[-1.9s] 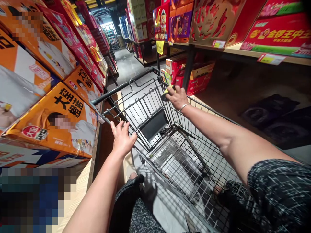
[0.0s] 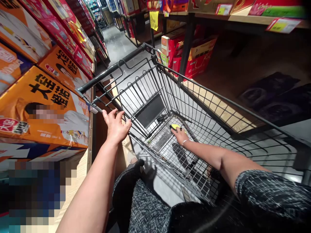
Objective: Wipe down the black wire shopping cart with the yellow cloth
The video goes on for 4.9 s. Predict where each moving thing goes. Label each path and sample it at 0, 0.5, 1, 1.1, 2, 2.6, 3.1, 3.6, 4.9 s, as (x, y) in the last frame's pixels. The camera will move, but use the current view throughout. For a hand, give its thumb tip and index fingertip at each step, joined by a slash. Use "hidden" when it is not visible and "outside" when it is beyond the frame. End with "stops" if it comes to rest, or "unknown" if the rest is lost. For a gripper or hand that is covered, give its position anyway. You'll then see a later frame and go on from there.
black wire shopping cart: (173, 123) (173, 127) (173, 125) (171, 127) (169, 126) (169, 119) (167, 119) (163, 107) (160, 98)
yellow and black cloth: (174, 127) (176, 134) (175, 121) (174, 117) (190, 115) (215, 150) (216, 119) (183, 115) hidden
left hand: (128, 121)/(125, 114) (129, 122)/(126, 114) (154, 131)/(147, 119) (167, 147)/(159, 132) (160, 142)/(157, 127) (152, 132)/(152, 119) (170, 146)/(167, 137) (157, 131)/(156, 124) (157, 115)/(158, 109)
right hand: (178, 137)/(171, 130) (185, 142)/(174, 138) unknown

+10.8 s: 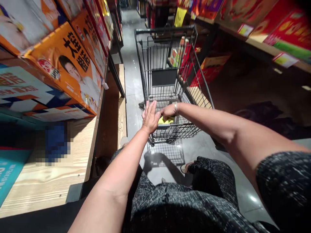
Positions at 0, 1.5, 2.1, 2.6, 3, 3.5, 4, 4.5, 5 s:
black wire shopping cart: (168, 87) (216, 127) (225, 143) (215, 153) (216, 150) (203, 144) (201, 134) (197, 130) (202, 131)
yellow and black cloth: (166, 120) (211, 109) (189, 123) (150, 140) (142, 131) (149, 148) (139, 143) (200, 143) (159, 139)
left hand: (159, 112)/(158, 101) (145, 112)/(138, 108) (147, 133)/(150, 119) (136, 141)/(148, 127) (116, 137)/(137, 122) (114, 149)/(122, 132) (120, 142)/(118, 139) (119, 143)/(119, 136) (144, 143)/(157, 131)
right hand: (164, 124)/(159, 122) (213, 118)/(209, 106) (194, 134)/(206, 106) (158, 148)/(142, 158) (141, 140)/(127, 143) (152, 160)/(148, 162) (143, 152)/(134, 154) (205, 149)/(195, 147) (158, 148)/(150, 147)

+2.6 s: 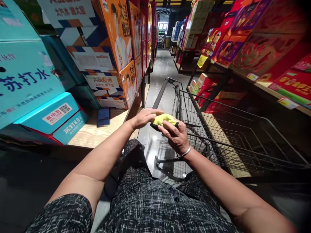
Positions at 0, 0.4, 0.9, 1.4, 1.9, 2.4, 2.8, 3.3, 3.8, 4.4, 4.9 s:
black wire shopping cart: (199, 133) (199, 129) (194, 129) (196, 127) (194, 127) (198, 129) (198, 129) (200, 129) (199, 128) (200, 128) (200, 126)
yellow and black cloth: (164, 121) (160, 117) (160, 132) (155, 127) (197, 142) (168, 129) (172, 151) (168, 139) (184, 140) (184, 135) (185, 130)
left hand: (157, 117)/(164, 115) (152, 108)/(158, 112) (147, 116)/(149, 115) (147, 119)/(145, 118) (146, 120)/(145, 118) (158, 127)/(168, 122) (165, 128)/(165, 128) (166, 131)/(174, 128) (168, 135)/(173, 127) (171, 133)/(168, 129) (169, 129)/(169, 128)
right hand: (167, 130)/(157, 128) (156, 126)/(149, 123) (160, 142)/(157, 140) (156, 134)/(150, 132) (200, 146)/(193, 144) (166, 135)/(161, 131) (171, 155)/(167, 155) (166, 147)/(162, 146) (182, 147)/(177, 143) unknown

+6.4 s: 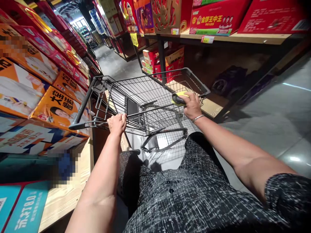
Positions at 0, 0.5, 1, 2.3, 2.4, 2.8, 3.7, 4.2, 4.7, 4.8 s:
black wire shopping cart: (148, 109) (144, 106) (144, 105) (144, 105) (144, 105) (144, 106) (142, 103) (139, 104) stops
yellow and black cloth: (179, 98) (145, 120) (149, 120) (168, 114) (171, 121) (156, 104) (168, 104) (177, 123) (184, 115) (184, 120)
left hand: (125, 115)/(125, 120) (129, 121)/(135, 112) (131, 120)/(135, 113) (133, 120)/(135, 112) (133, 120)/(135, 112) (133, 120)/(135, 113) (157, 116)/(159, 104) (157, 115)/(159, 106) stops
right hand: (183, 105)/(177, 97) (148, 125)/(142, 126) (154, 122)/(148, 123) (173, 118)/(168, 118) (175, 123)/(169, 123) (163, 109)/(155, 104) (174, 109)/(166, 106) (182, 124)/(176, 122) (191, 121)/(183, 116) (190, 124)/(183, 120)

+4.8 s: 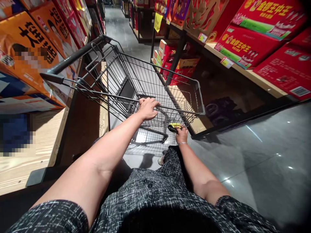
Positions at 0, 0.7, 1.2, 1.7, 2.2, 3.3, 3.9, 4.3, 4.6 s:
black wire shopping cart: (141, 94) (140, 90) (141, 89) (141, 89) (140, 88) (132, 91) (128, 92) stops
yellow and black cloth: (174, 127) (179, 124) (183, 111) (197, 111) (183, 116) (152, 136) (171, 107) (156, 118) (145, 127)
left hand: (155, 111)/(160, 107) (152, 105)/(154, 102) (153, 104)/(154, 102) (154, 104)/(154, 103) (156, 108)/(157, 104) (145, 113)/(145, 115) (143, 128)/(147, 124) (138, 124)/(145, 124) (131, 122)/(134, 128)
right hand: (178, 133)/(174, 127) (182, 130)/(179, 124) (189, 119)/(183, 110) (202, 117)/(195, 110) (189, 123)/(182, 114) (158, 139)/(150, 137) (177, 114)/(170, 107) (160, 126)/(154, 116) (148, 134)/(141, 131)

